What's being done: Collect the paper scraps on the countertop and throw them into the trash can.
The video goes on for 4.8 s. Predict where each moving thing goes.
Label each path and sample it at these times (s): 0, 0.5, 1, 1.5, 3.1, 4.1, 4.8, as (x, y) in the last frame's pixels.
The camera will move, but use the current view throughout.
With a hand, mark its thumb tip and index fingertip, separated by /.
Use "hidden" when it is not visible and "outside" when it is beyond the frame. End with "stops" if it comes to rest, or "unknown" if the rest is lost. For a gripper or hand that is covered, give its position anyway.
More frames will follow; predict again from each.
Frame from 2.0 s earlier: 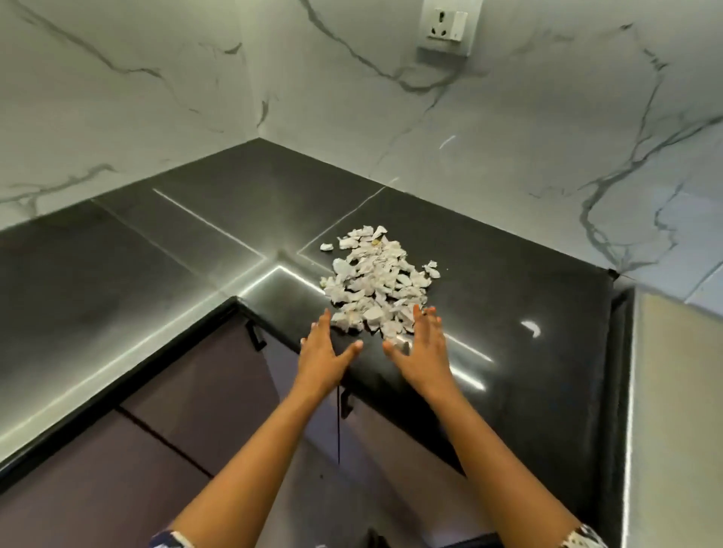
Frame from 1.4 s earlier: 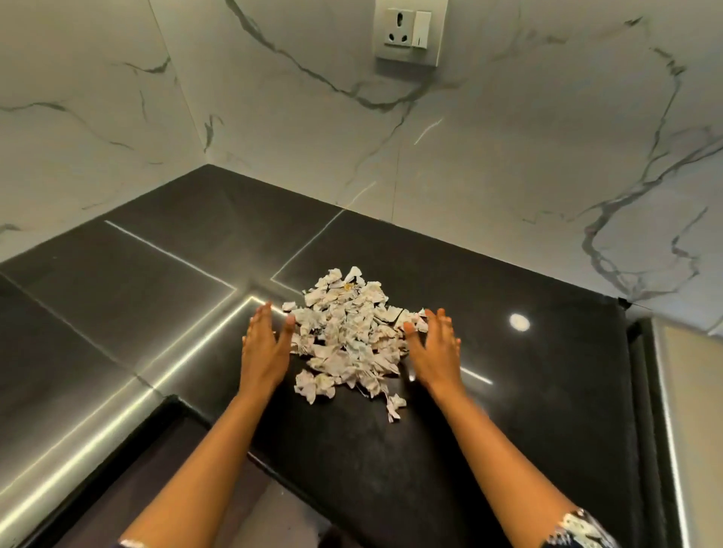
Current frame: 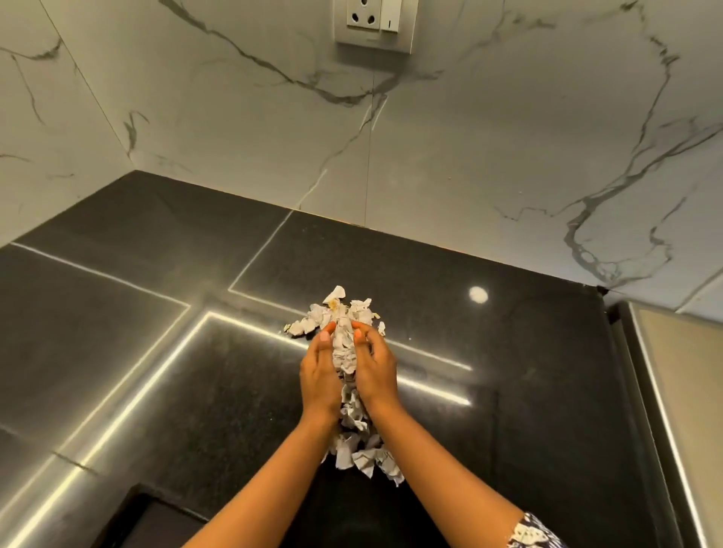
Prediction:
bunch of white paper scraps: (345, 350) (355, 329) (360, 349) (259, 431) outside hidden hidden
bunch of white paper scraps: (364, 458) (364, 458) (364, 458) (364, 458) (364, 458) (364, 458) (343, 351)
left hand: (325, 331)/(337, 320) (321, 310)/(342, 303) (314, 331)/(346, 319) (168, 464)/(220, 420) outside (337, 530)/(312, 487) (338, 395)/(323, 341)
right hand: (355, 330)/(346, 324) (374, 309)/(358, 308) (387, 316)/(360, 321) (298, 380)/(249, 405) outside (385, 514)/(413, 440) (355, 387)/(382, 338)

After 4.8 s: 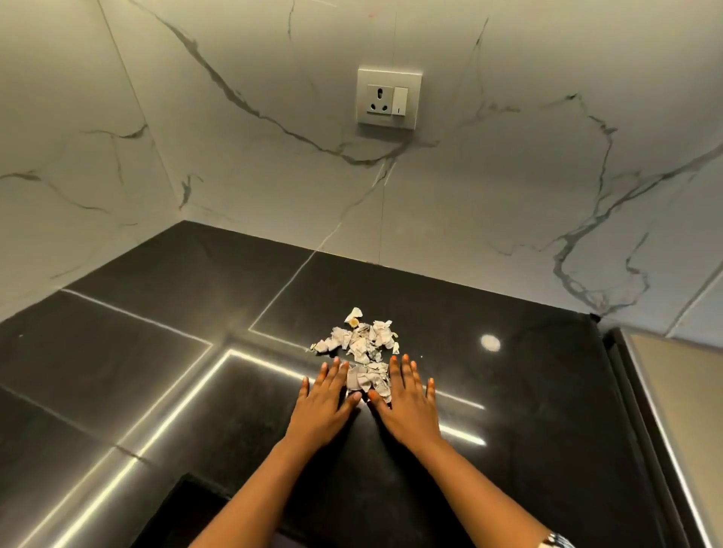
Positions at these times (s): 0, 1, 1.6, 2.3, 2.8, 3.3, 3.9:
bunch of white paper scraps: (365, 356) (360, 370) (361, 378) (360, 380) (365, 364) (391, 340) (393, 383)
left hand: (361, 394)/(345, 356) (303, 329)/(300, 319) (309, 334)/(306, 319) (332, 358)/(341, 356) (336, 351)/(368, 348) (340, 330)/(380, 321) (306, 377)/(353, 344)
right hand: (375, 388)/(397, 353) (376, 316)/(378, 307) (384, 330)/(366, 331) (391, 363)/(391, 353) (409, 345)/(366, 350) (438, 322)/(390, 323) (422, 323)/(372, 341)

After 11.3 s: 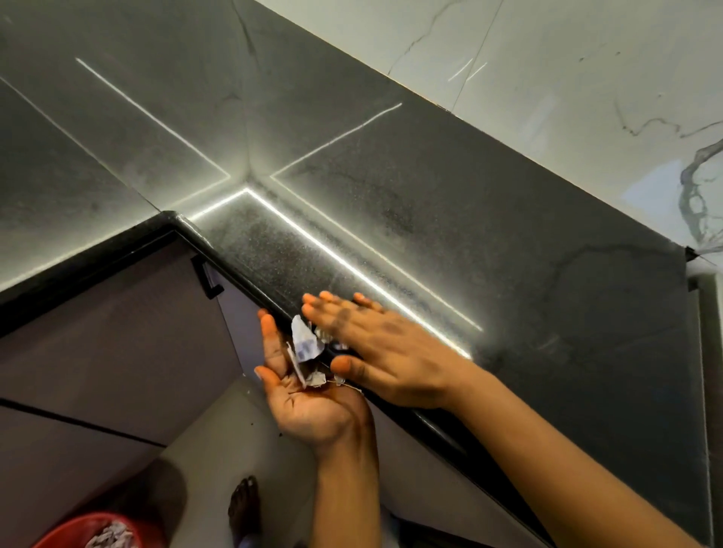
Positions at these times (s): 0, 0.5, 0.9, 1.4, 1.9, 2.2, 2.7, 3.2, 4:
small bunch of paper scraps: (314, 350) (313, 362) (313, 371) (312, 382) (308, 390) (269, 429) outside hidden hidden
right hand: (329, 353)/(306, 300) (407, 329)/(396, 277) (350, 397)/(317, 322) (354, 407)/(337, 319) (346, 417)/(336, 319) (332, 366)/(294, 340) outside outside outside

